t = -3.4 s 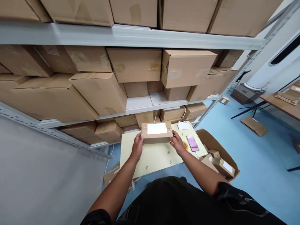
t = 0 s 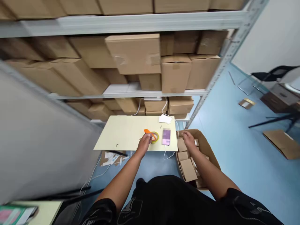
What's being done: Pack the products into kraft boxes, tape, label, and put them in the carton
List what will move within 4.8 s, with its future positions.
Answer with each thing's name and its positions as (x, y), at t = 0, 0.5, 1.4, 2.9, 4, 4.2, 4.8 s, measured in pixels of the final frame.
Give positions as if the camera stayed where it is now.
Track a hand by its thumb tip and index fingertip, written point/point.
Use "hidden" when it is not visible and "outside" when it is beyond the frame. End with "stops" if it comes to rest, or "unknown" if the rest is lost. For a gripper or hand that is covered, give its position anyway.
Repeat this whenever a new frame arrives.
green and pink product box: hidden (6, 224) (6, 224) outside (13, 203) (28, 193) (91, 152)
left hand: (150, 134)/(152, 135) (86, 172)/(96, 169) outside outside outside/(1, 216) (7, 208)/(17, 204) (73, 163)/(82, 162)

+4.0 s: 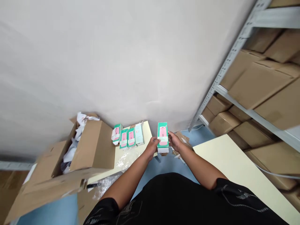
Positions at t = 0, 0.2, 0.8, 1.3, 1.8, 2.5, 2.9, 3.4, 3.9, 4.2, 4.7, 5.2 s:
green and pink product box: (163, 136) (169, 140) (224, 172) (273, 190) (286, 188) (277, 186) (290, 187) outside outside (299, 190) outside outside
left hand: (161, 139)/(159, 139) (167, 143)/(165, 141) (211, 169)/(208, 168) (246, 186)/(239, 178) (251, 185)/(258, 179) (252, 184)/(253, 175) (261, 187)/(267, 177) (280, 181)/(275, 178) (265, 184)/(275, 182) (262, 173)/(268, 174) (265, 186)/(264, 181) (266, 190)/(266, 183)
right hand: (167, 131)/(164, 133) (174, 136)/(172, 136) (226, 169)/(228, 166) (271, 185)/(270, 183) (268, 183)/(279, 193) (251, 187)/(260, 189) (257, 189)/(269, 188) (269, 190)/(269, 195) (269, 189)/(276, 194) (277, 197)/(275, 196) (266, 192)/(277, 188) (262, 195)/(277, 190)

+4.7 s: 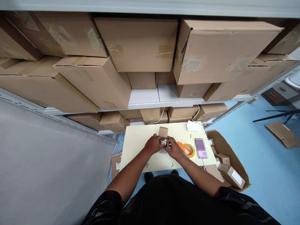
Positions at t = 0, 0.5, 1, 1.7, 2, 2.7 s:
green and pink product box: (163, 143) (167, 144) (164, 147) (174, 166) stops
white oblong device with cord: (163, 142) (165, 143) (162, 136) (166, 138) (168, 137) (166, 140)
left hand: (163, 145)/(161, 142) (165, 148)/(162, 142) (158, 135)/(156, 130) (161, 128)/(157, 123) (170, 140)/(169, 137) (167, 143)/(168, 140)

